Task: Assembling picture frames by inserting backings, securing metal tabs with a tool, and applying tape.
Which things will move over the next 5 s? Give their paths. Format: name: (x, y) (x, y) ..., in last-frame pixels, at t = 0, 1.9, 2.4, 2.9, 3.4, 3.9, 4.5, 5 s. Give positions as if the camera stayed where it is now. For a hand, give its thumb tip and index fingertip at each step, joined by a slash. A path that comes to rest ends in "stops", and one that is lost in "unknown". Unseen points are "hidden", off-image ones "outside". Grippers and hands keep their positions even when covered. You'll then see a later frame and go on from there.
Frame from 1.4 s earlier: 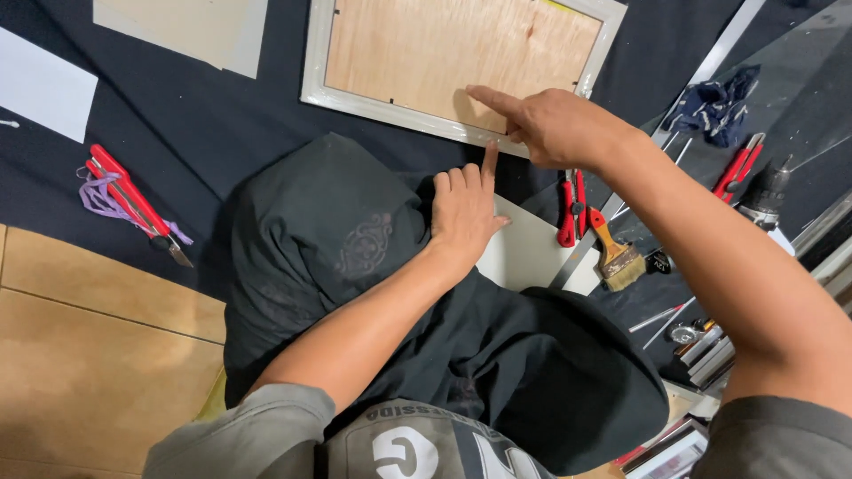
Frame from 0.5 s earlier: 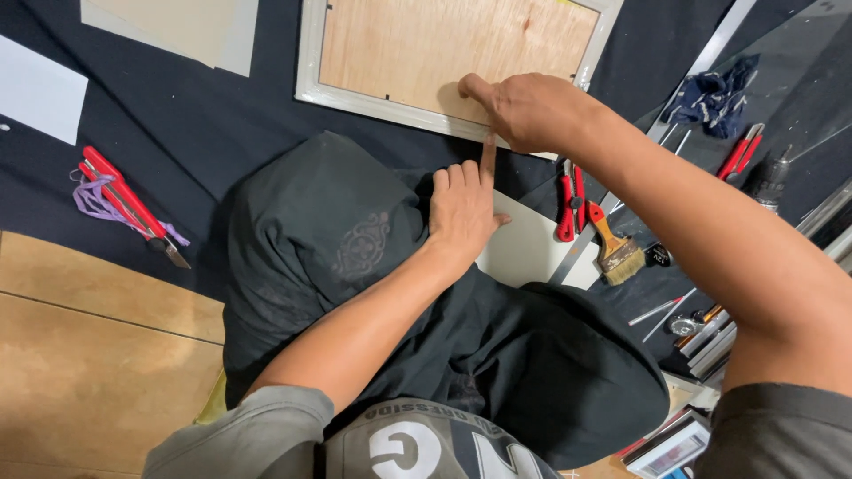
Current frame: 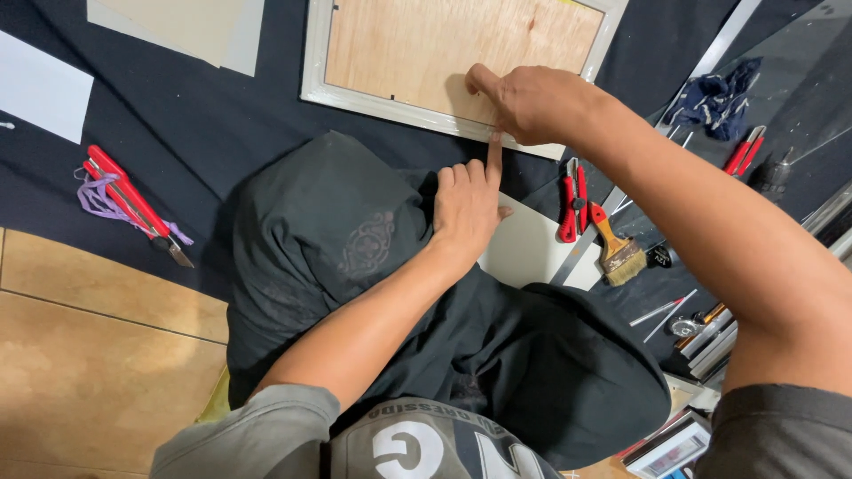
left hand: (506, 203)/(489, 133) (521, 198)/(514, 124) (521, 193)/(517, 120) (531, 169)/(521, 101) (513, 42)/outside (512, 43)/outside outside outside

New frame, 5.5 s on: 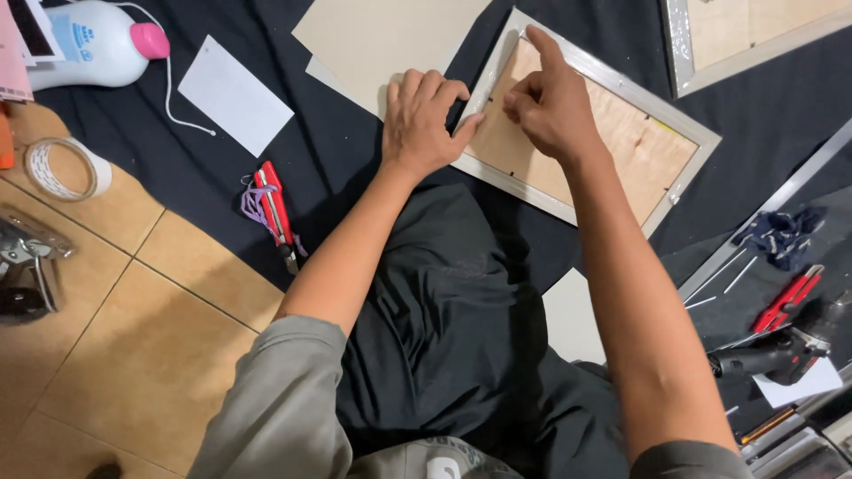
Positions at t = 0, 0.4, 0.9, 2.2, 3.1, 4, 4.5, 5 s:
grey picture frame with plywood backing: (586, 133) (586, 133) (586, 133) (586, 133) (586, 133) (586, 133) (586, 133) (603, 147)
left hand: (476, 114)/(460, 96) (485, 115)/(462, 97) (496, 114)/(476, 99) (613, 151)/(616, 64) (601, 178)/(647, 62) (537, 110)/(582, 64) (544, 121)/(580, 70) (539, 93)/(511, 50)
right hand: (516, 103)/(527, 34) (505, 92)/(513, 54) (611, 126)/(627, 115) outside outside (636, 90)/(657, 87) (617, 78)/(648, 84) (689, 189)/(710, 199)

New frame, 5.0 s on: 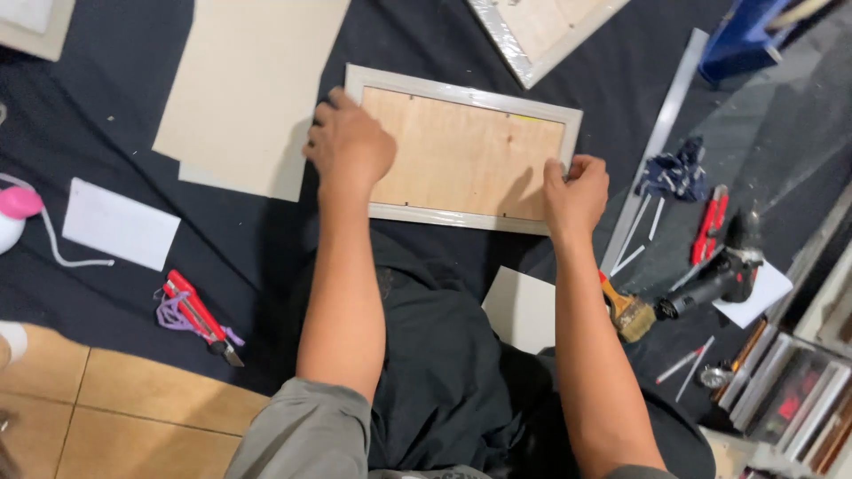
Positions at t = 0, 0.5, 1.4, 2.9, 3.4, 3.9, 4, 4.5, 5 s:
grey picture frame with plywood backing: (455, 153) (461, 168) (486, 109) outside outside outside stops
grey picture frame with pale backing and metal hangers: (543, 27) (543, 27) (543, 27) (543, 27) (543, 27) (543, 27) (543, 27) outside outside
left hand: (374, 127)/(333, 96) (374, 116)/(334, 127) (370, 69)/(363, 83) (289, 38)/(327, 38) (306, 34)/(341, 42) (327, 44)/(348, 41) (339, 45)/(360, 42) (433, 76)/(422, 71) (429, 77)/(421, 68)
right hand: (546, 163)/(569, 164) (558, 194)/(563, 197) (618, 97)/(618, 94) outside unknown

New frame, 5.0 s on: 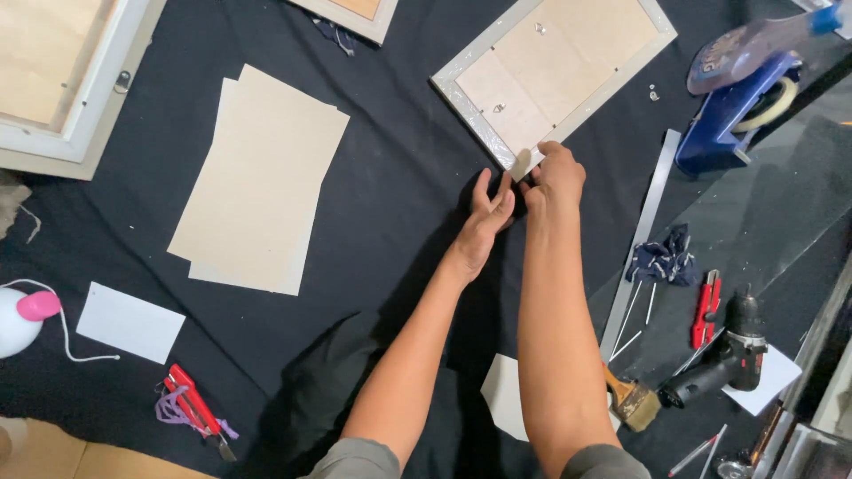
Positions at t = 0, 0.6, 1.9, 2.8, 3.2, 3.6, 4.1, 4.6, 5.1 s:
grey picture frame with pale backing and metal hangers: (555, 64) (578, 65) (523, 65) (465, 59) (431, 72) (464, 36) stops
red utility knife: (639, 355) (639, 355) (639, 355) (639, 355) (639, 355) (637, 363) (617, 355) (605, 338) (605, 338)
paintbrush with red-tipped wooden handle: (630, 398) (630, 398) (630, 398) (630, 398) (630, 398) (630, 398) (653, 385) (655, 377) (655, 377)
left hand: (511, 189)/(484, 172) (494, 183)/(487, 165) (419, 165)/(427, 157) (466, 167)/(476, 163) (505, 186)/(502, 175) (592, 291)/(582, 252) (621, 330)/(637, 301) (658, 299)/(686, 279) (668, 310)/(661, 306)
right hand: (545, 144)/(566, 163) (590, 120)/(586, 139) (547, 124)/(548, 131) (520, 94)/(505, 110) (518, 130)/(547, 122) (614, 382)/(621, 357) (607, 364)/(628, 327) (637, 323)/(655, 310) (653, 323)/(652, 310)

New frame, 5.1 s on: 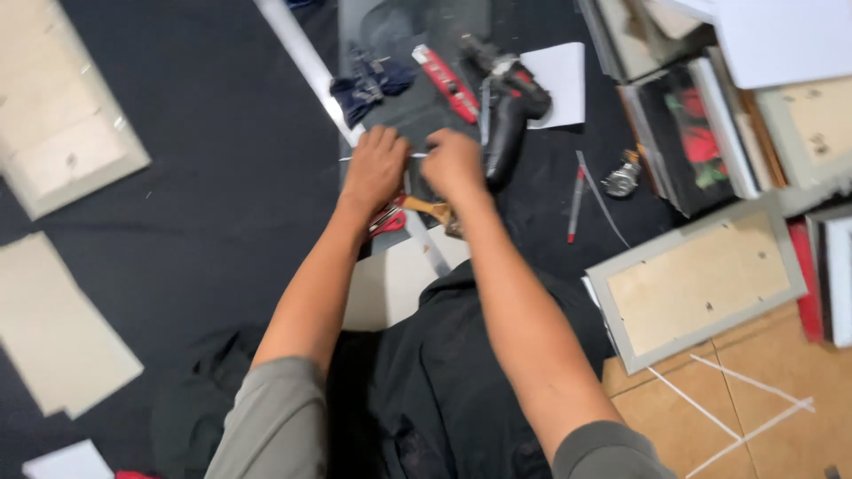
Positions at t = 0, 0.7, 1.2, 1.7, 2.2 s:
thin white strips: (418, 156) (393, 159) (475, 87) (610, 182) (620, 178)
left hand: (408, 149)/(401, 151) (354, 185)/(347, 172) (422, 202)/(419, 185) (514, 203)/(516, 186) (574, 203)/(576, 183)
right hand: (434, 161)/(429, 148) (412, 171)/(417, 172) (484, 116)/(477, 116) (617, 208)/(624, 204) (624, 213)/(625, 207)

